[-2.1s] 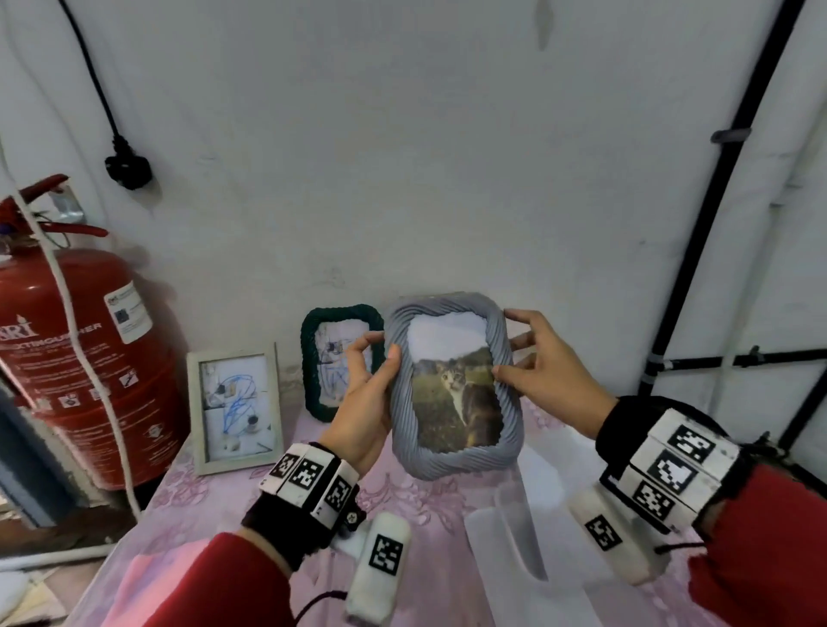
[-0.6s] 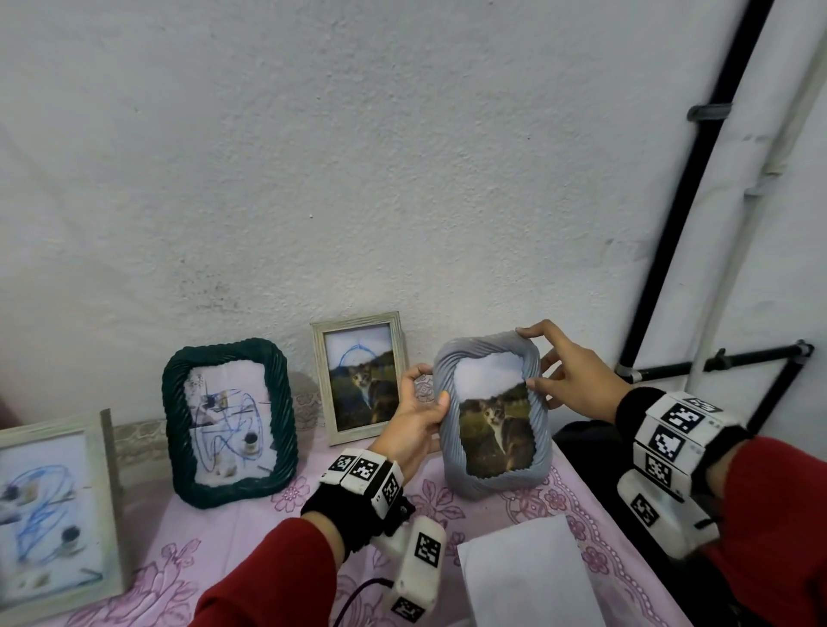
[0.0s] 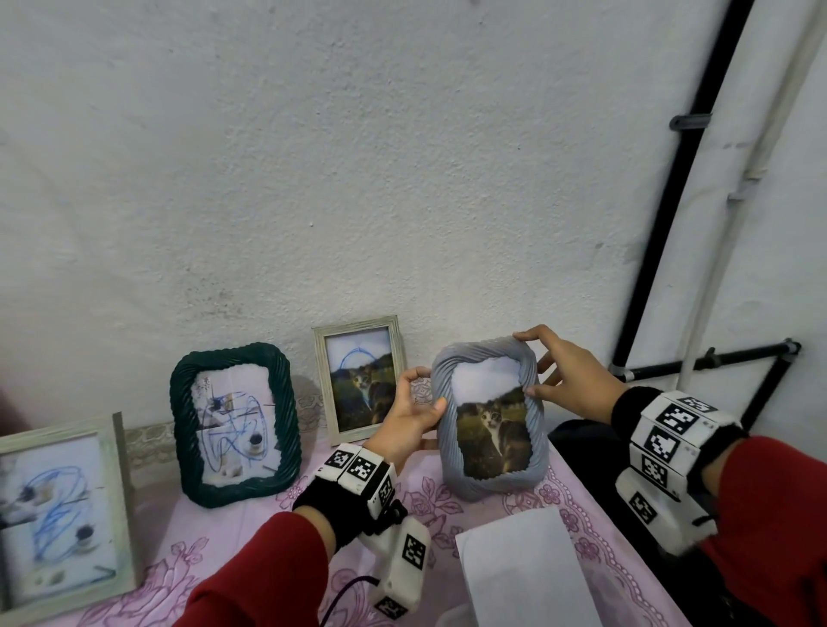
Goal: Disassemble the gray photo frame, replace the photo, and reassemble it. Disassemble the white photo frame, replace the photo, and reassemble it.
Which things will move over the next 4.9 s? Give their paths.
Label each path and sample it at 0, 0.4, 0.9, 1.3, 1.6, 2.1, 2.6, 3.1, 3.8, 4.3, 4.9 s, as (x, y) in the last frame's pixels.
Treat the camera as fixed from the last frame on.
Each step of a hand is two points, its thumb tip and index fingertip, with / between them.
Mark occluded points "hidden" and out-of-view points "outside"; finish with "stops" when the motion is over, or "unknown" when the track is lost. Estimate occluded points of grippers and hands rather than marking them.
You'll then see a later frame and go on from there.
gray woven photo frame: (490, 418) (480, 431) stops
white wooden photo frame: (362, 379) (362, 379) (362, 379) (363, 380) (364, 381) (370, 338) (306, 308) (235, 545) outside outside outside
cat photo with white back: (362, 379) (362, 379) (362, 379) (362, 380) (364, 381) (369, 341) (304, 316) (229, 553) outside outside hidden
left hand: (446, 400)/(435, 374) (420, 385)/(409, 357) (325, 343)/(331, 323) (317, 330)/(311, 306) (328, 336)/(323, 321) (315, 310)/(307, 293) (211, 238)/(211, 205) (58, 493)/(89, 413) outside outside outside
right hand: (526, 390)/(516, 339) (516, 366)/(513, 316) (398, 322)/(393, 310) (382, 322)/(379, 300) (393, 321)/(380, 310) (399, 277)/(391, 267) (380, 221)/(370, 204) (298, 370)/(306, 310) outside outside outside

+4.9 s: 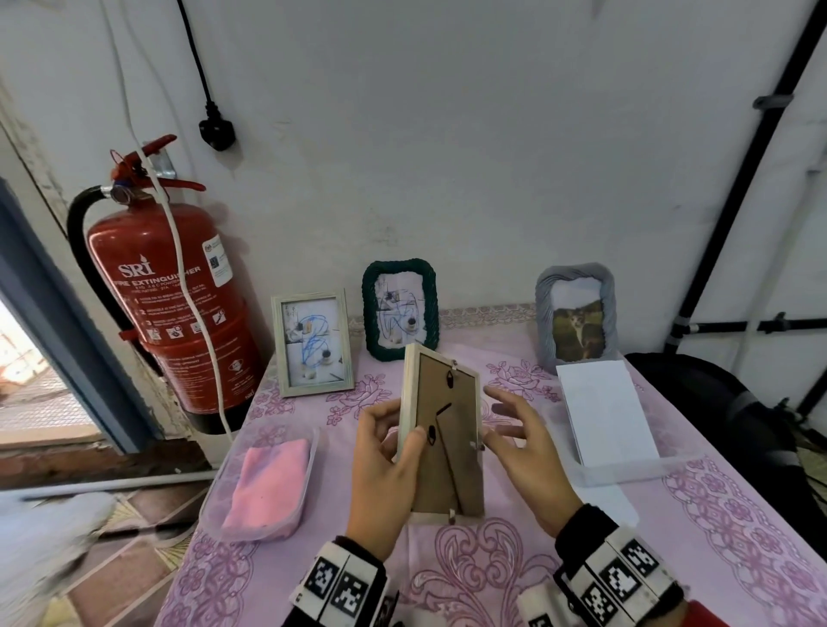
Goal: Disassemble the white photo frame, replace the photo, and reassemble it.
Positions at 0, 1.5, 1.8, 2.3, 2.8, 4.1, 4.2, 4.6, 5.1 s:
white wooden photo frame: (442, 434) (444, 488) stops
brown backing board with stand: (447, 437) (444, 485) stops
left hand: (418, 427)/(407, 409) (403, 476)/(386, 473) (403, 482)/(385, 472) (402, 489)/(389, 472) (401, 491)/(391, 473) (453, 553)/(459, 505) (444, 571)/(460, 525) (439, 564)/(447, 528) (438, 566)/(434, 545)
right hand: (480, 424)/(480, 389) (462, 464)/(480, 458) (465, 467)/(479, 457) (465, 471)/(480, 459) (471, 479)/(481, 460) (453, 426)/(451, 409) (434, 428)/(439, 412) (425, 429)/(441, 414) (440, 433)/(435, 414)

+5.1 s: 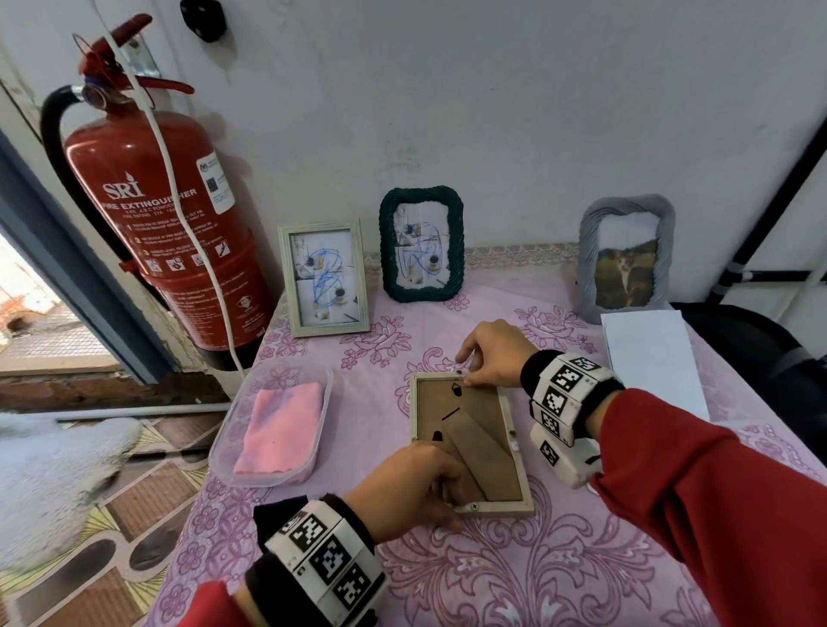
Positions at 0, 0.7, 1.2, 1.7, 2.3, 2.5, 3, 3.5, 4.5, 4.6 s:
white wooden photo frame: (468, 441) (468, 441) (466, 444) (469, 443) (471, 450) (489, 448) (497, 439) (511, 438) stops
brown backing board with stand: (468, 438) (469, 439) (467, 447) (466, 448) (465, 446) (443, 436) (410, 436) (402, 446) (400, 429) (400, 429)
cat photo with white back: hidden hidden hidden hidden hidden (504, 459) (498, 439) (512, 438) stops
left hand: (461, 521)/(456, 499) (461, 521)/(463, 500) (428, 426)/(431, 406) (423, 458)/(410, 407) (431, 445)/(421, 412) (409, 437)/(407, 403) (373, 442)/(374, 404) (377, 461)/(376, 412) (485, 488)/(474, 378) (485, 488)/(477, 377)
right hand: (464, 382)/(458, 362) (474, 380)/(458, 372) (466, 389)/(458, 367) (450, 453)/(465, 422) (451, 442)/(456, 397) (488, 408)/(481, 385) (537, 430)/(528, 395) (554, 424)/(542, 392) (529, 436)/(534, 398) (525, 441)/(531, 398)

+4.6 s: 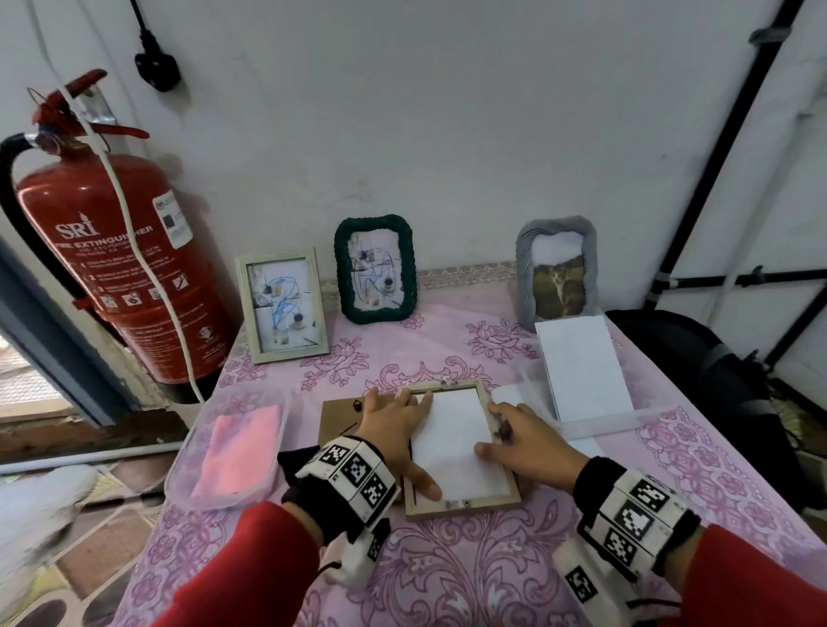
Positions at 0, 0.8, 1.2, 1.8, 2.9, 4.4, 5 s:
cat photo with white back: (456, 445) (456, 437) (453, 425) (478, 415) (546, 441) (544, 457) (544, 457)
left hand: (438, 491)/(429, 388) (431, 449)/(408, 372) (421, 434)/(417, 393) (452, 422)/(443, 383) (525, 437)/(518, 414) (549, 363)/(540, 344) (543, 316)/(538, 318)
right hand: (474, 444)/(479, 404) (473, 461)/(481, 398) (474, 455)/(484, 404) (576, 434)/(561, 404) (587, 429)/(582, 425) (602, 365)/(617, 347) (603, 368)/(619, 353)

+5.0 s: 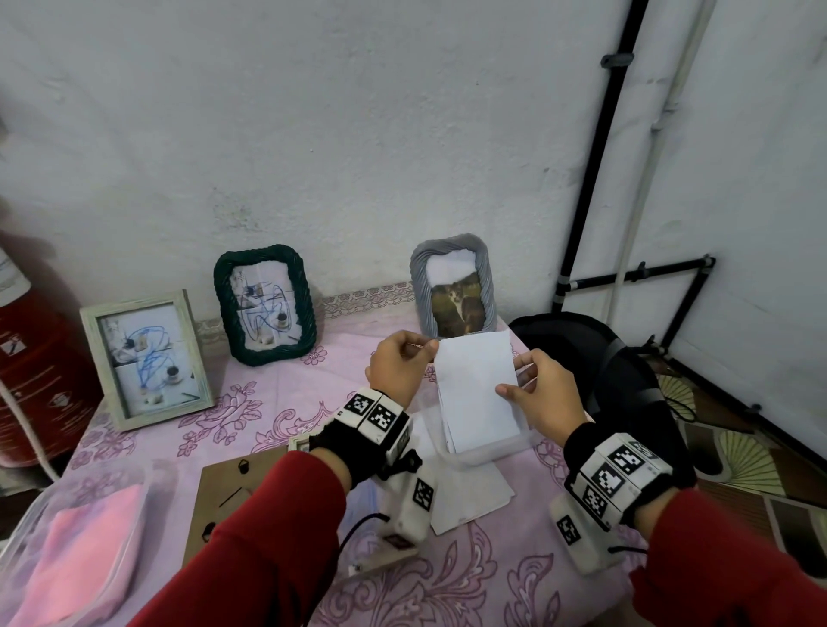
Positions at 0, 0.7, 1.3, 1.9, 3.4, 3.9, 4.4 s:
white wooden photo frame: (362, 515) (362, 515) (362, 515) (362, 515) (362, 515) (332, 514) (331, 516)
brown backing board with stand: (233, 498) (233, 498) (233, 498) (233, 498) (233, 498) (223, 542) (222, 541)
pale photo print with white back: (473, 375) (444, 346) (401, 289) (311, 393) (325, 508) (327, 515) (327, 517)
left hand: (433, 343)/(430, 344) (404, 305)/(399, 307) (345, 235)/(343, 235) (300, 394)/(283, 344) (319, 527)/(294, 434) (284, 512)/(241, 460) (251, 514)/(222, 458)
right hand: (499, 387)/(512, 370) (502, 389)/(510, 365) (449, 298)/(455, 299) (367, 394)/(382, 328) (363, 503)/(365, 401) (366, 503)/(361, 449) (378, 503)/(357, 458)

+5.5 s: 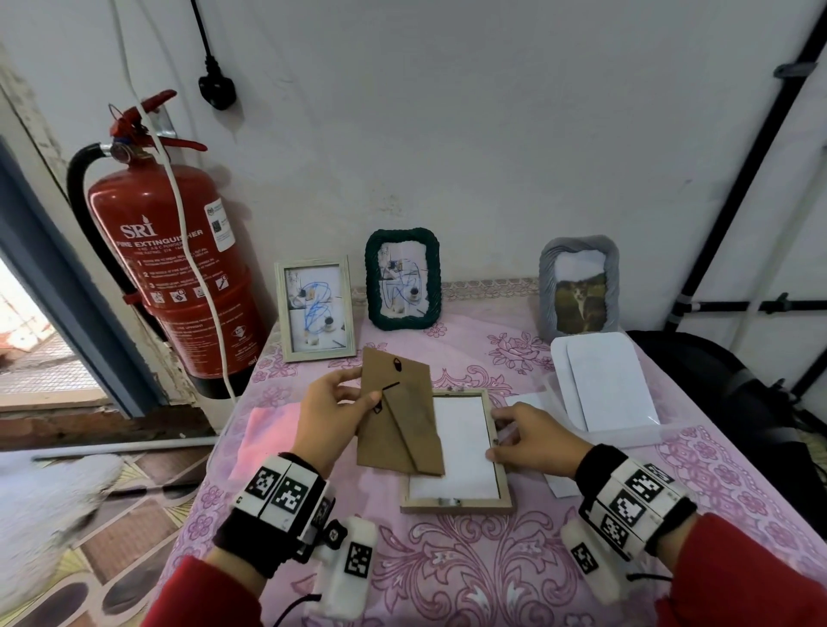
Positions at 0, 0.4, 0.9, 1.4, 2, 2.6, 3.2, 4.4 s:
brown backing board with stand: (398, 412) (434, 434) (438, 438) (449, 441) (447, 437) (439, 439) (444, 437) (440, 429)
left hand: (376, 391)/(366, 365) (407, 425)/(395, 402) (410, 433)/(392, 421) (426, 443)/(413, 425) (413, 470)/(413, 426) (400, 466)/(403, 444) (415, 463)/(406, 449) (414, 459)/(408, 451)
right hand: (489, 452)/(479, 434) (485, 453)/(471, 428) (485, 455)/(474, 421) (477, 449)/(471, 431) (470, 458)/(461, 425) (487, 461)/(472, 420) (489, 460)/(474, 438) (473, 448)/(475, 445)

